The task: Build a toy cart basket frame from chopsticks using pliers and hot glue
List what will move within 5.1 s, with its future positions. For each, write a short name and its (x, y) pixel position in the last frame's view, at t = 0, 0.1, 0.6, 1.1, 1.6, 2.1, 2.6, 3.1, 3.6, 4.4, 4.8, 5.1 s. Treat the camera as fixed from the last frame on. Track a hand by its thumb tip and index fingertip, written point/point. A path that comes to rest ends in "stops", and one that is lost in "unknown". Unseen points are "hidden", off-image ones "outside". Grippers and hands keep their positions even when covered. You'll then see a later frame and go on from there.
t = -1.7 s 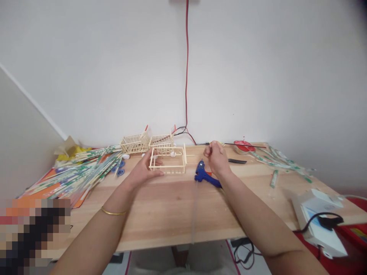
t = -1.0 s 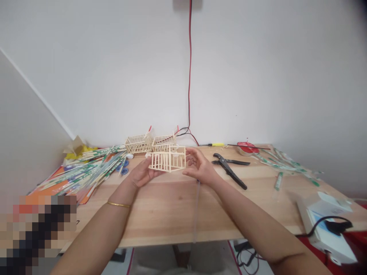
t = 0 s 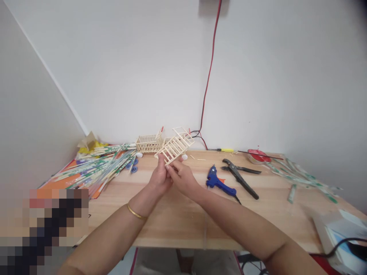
unfinished chopstick basket frame: (174, 147) (174, 147) (160, 142) (153, 139) (158, 141) (166, 142) (163, 140) (167, 143) (174, 148) (181, 159) (183, 162) (182, 159)
left hand: (161, 154)/(176, 153) (159, 154)/(176, 152) (144, 148)/(164, 151) (138, 147)/(161, 148) (148, 148)/(168, 152) (154, 151)/(174, 152) (150, 148)/(170, 151) (152, 150)/(173, 154) (157, 151)/(178, 157) (171, 161)/(170, 149) (175, 175)/(173, 150) (174, 172)/(169, 148)
right hand: (167, 167)/(167, 174) (168, 169)/(168, 177) (197, 171)/(204, 183) (198, 211)/(205, 217) (200, 211)/(196, 219) (167, 170)/(164, 169) (178, 219)/(180, 217) (209, 192)/(208, 196) (197, 163)/(197, 156) (194, 171)/(195, 152) (197, 180)/(196, 151) (207, 162)/(207, 144)

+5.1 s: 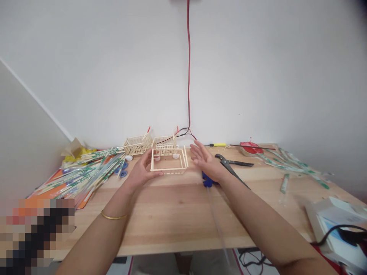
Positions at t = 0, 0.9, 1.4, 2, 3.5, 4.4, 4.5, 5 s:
unfinished chopstick basket frame: (169, 160) (143, 143) (151, 147) (143, 147) (155, 149) stops
left hand: (161, 174)/(155, 149) (123, 149)/(149, 153) (135, 152)/(160, 158) (134, 152)/(160, 155) (133, 150)/(155, 154) stops
right hand: (194, 160)/(195, 141) (197, 153)/(200, 148) (191, 158)/(187, 160) (189, 162)/(185, 160) (183, 188)/(184, 190) (193, 185)/(188, 183) (191, 186)/(190, 187) (172, 184)/(175, 185)

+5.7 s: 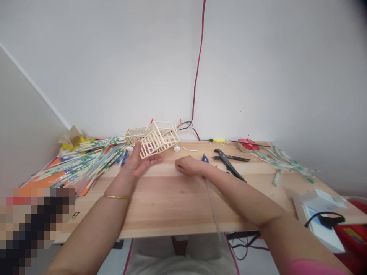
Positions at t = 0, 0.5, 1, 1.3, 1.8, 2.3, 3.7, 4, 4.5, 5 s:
unfinished chopstick basket frame: (159, 140) (161, 142) (162, 142) (162, 142) (163, 142) (164, 141) (159, 138) (167, 143) (168, 148) (173, 152)
left hand: (138, 139)/(154, 141) (141, 140)/(157, 142) (142, 141)/(157, 142) (142, 141)/(157, 142) (143, 142)/(159, 144) (144, 142)/(163, 149) (139, 140)/(159, 144) (147, 143)/(162, 144) (160, 154)/(157, 139) (169, 166)/(163, 141)
right hand: (179, 167)/(179, 170) (191, 173)/(191, 177) (192, 176)/(191, 179) (198, 163)/(198, 165) unknown

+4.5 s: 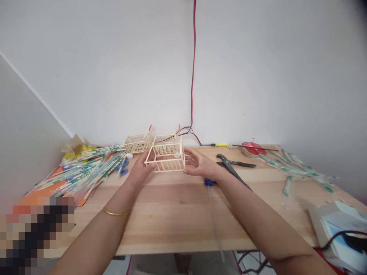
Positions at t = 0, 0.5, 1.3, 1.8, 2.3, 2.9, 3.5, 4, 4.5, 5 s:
unfinished chopstick basket frame: (166, 156) (172, 160) (173, 163) (173, 162) (173, 163) (173, 161) (175, 158) (175, 158) (173, 161) (173, 165)
left hand: (157, 163)/(155, 146) (167, 175)/(161, 149) (168, 177)/(161, 148) (167, 177)/(163, 152) (167, 177)/(163, 151) (166, 176)/(155, 143) (161, 171)/(154, 143) (162, 169)/(159, 146) (163, 171)/(161, 148) (164, 179)/(162, 150)
right hand: (184, 171)/(180, 150) (188, 175)/(184, 147) (185, 177)/(182, 150) (185, 177)/(181, 151) (185, 176)/(181, 151) (185, 176)/(180, 151) (188, 161)/(180, 152) (189, 157)/(180, 157) (187, 165)/(180, 154) (186, 177)/(181, 153)

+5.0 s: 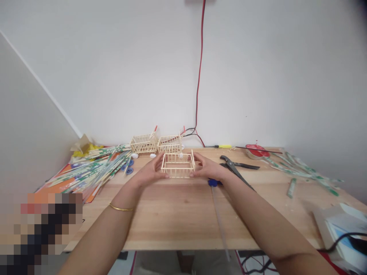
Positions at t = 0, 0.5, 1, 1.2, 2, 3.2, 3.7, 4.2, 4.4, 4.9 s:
left hand: (170, 178)/(167, 150) (168, 178)/(167, 153) (167, 179)/(166, 152) (166, 178)/(165, 152) (166, 178)/(165, 153) (166, 181)/(165, 155) (165, 174)/(164, 153) (164, 165)/(162, 153) stops
right hand: (191, 176)/(186, 153) (191, 176)/(187, 153) (190, 177)/(186, 156) (189, 179)/(186, 155) (188, 178)/(186, 156) (189, 183)/(185, 162) (188, 181)/(186, 164) (190, 170)/(185, 167) (190, 171)/(187, 169) (189, 169)/(190, 169)

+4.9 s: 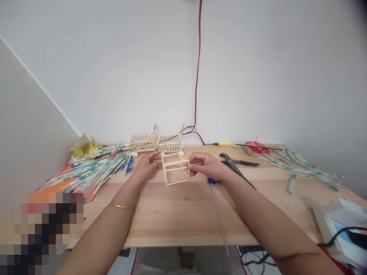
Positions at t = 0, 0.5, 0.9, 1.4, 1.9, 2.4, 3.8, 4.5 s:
unfinished chopstick basket frame: (175, 167) (177, 166) (177, 165) (179, 157) (178, 157) (176, 163) stops
left hand: (165, 161)/(163, 154) (166, 161)/(166, 154) (161, 157)/(163, 155) (165, 171)/(167, 149) (174, 175)/(161, 141) (176, 173)/(166, 144) (170, 171)/(169, 148) (173, 171)/(171, 150)
right hand: (188, 167)/(189, 167) (189, 170)/(189, 167) (189, 168)/(188, 165) (192, 158)/(194, 156) (190, 153)/(192, 157) (183, 161)/(185, 163) (180, 168)/(180, 147) (178, 168)/(180, 147)

